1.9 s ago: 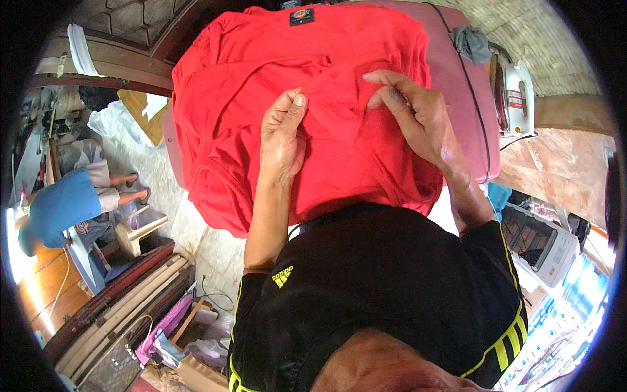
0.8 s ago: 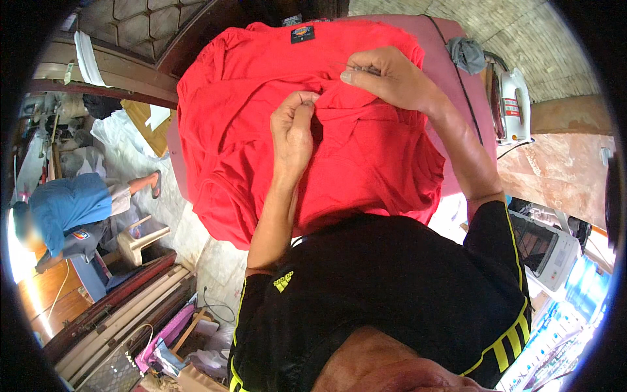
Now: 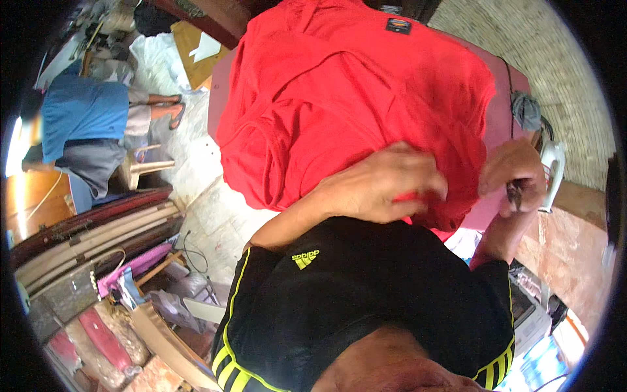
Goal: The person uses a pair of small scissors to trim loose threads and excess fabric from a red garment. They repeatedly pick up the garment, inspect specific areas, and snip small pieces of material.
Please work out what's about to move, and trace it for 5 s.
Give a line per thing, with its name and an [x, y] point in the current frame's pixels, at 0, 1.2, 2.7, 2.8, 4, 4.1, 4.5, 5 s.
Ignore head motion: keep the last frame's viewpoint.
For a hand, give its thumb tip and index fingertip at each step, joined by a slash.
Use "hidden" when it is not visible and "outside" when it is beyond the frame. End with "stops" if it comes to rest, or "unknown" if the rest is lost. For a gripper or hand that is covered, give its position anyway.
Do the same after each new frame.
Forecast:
red T-shirt: [343, 132] [330, 144] [315, 139] [313, 136] [300, 118] [305, 115] stops
small metal thread scissors: [515, 193] [367, 94] [391, 107] [385, 97] [315, 26] [316, 17] [328, 2] [322, 8]
left hand: [424, 205]/[434, 191] [316, 106]/[314, 102] [307, 131]/[302, 109] [283, 110]/[274, 91] [252, 49]/[241, 61] [251, 46]/[243, 53] [279, 52]/[272, 41] [289, 52]/[276, 41]
right hand: [496, 195]/[488, 182] [353, 96]/[357, 93] [362, 111]/[369, 105] [358, 108]/[365, 101] [294, 38]/[289, 32] [297, 27]/[294, 26] [315, 10]/[308, 11] [309, 16]/[301, 17]

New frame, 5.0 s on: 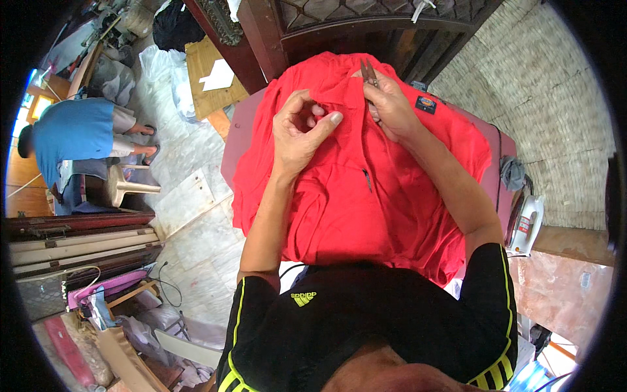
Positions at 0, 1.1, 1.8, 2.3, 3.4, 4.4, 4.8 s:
red T-shirt: [343, 181] [358, 198] [368, 210] [358, 211] [357, 216] [371, 208] [368, 212]
small metal thread scissors: [369, 77] [428, 207] [436, 247] [414, 255] [402, 232] [418, 186] [400, 179]
left hand: [335, 114]/[323, 100] [255, 146]/[250, 131] [245, 164]/[242, 154] [250, 161]/[245, 150] [319, 230]/[317, 231] [363, 176]/[367, 174] [371, 173]/[372, 170]
right hand: [357, 82]/[348, 81] [426, 224]/[433, 202] [419, 251]/[437, 233] [406, 260]/[414, 242] [388, 241]/[397, 226] [419, 185]/[421, 179] [406, 186]/[405, 175]

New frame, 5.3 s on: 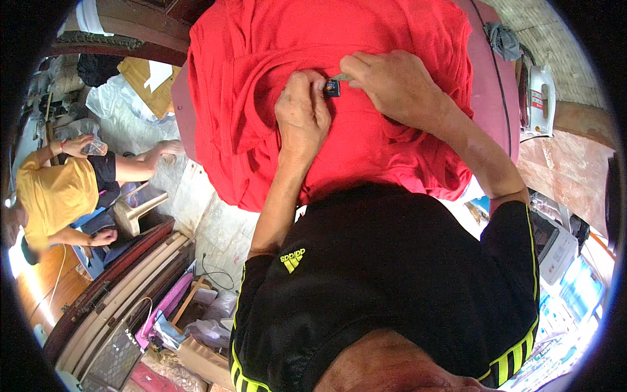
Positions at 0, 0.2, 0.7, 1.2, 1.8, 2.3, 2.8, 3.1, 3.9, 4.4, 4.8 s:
red T-shirt: [341, 127] [339, 126] [335, 128] [328, 132] [337, 124] [332, 120] [363, 125] stops
red T-shirt: [333, 22] [333, 22] [333, 22] [333, 22] [333, 22] [333, 22] [333, 22] [362, 41] [361, 44] [369, 42] [393, 44]
small metal thread scissors: [345, 76] [356, 75] [362, 70] [362, 70] [407, 137] [408, 150] [434, 2] outside outside outside [468, 32]
left hand: [317, 82]/[315, 82] [286, 153]/[287, 152] [311, 163]/[310, 145] [230, 222]/[229, 216] [278, 147]/[274, 133] [250, 139]/[250, 122] [332, 11]/outside outside outside outside outside
right hand: [350, 84]/[359, 73] [360, 81]/[362, 69] [357, 86]/[360, 63] [357, 84]/[357, 62] [406, 152]/[398, 126] [411, 167]/[407, 142] [415, 6]/[415, 10] outside outside outside [453, 22]/[459, 28]

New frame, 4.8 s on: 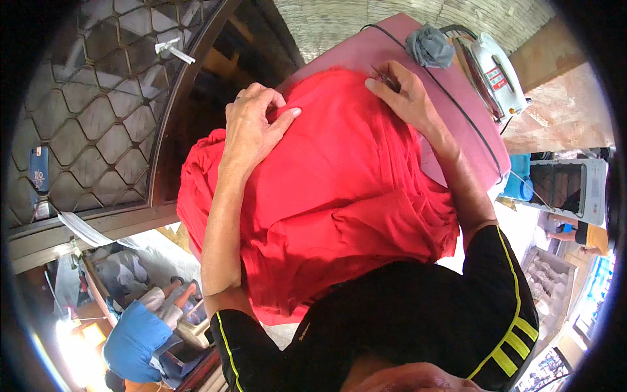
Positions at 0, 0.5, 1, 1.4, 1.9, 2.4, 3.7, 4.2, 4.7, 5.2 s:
red T-shirt: [328, 152] [328, 156] [311, 143] [308, 141] [331, 145] [324, 161] [315, 221] stops
small metal thread scissors: [387, 78] [378, 72] [363, 76] [364, 73] [404, 77] [407, 64] [357, 240] [352, 239] [352, 244] [366, 218]
left hand: [299, 113]/[283, 105] [319, 88]/[309, 83] [299, 78]/[291, 78] [295, 78]/[290, 77] [290, 84]/[289, 78] [287, 73]/[278, 43] [330, 247]/[330, 247] [329, 247]/[328, 248] [334, 253]/[332, 253] [347, 234]/[344, 235]
right hand: [367, 84]/[378, 79] [360, 86]/[370, 65] [346, 87]/[353, 68] [353, 88]/[347, 76] [386, 81]/[386, 72] [386, 77]/[385, 74] [365, 246]/[368, 231] [361, 244]/[363, 231] [360, 245]/[362, 234] [372, 233]/[361, 214]

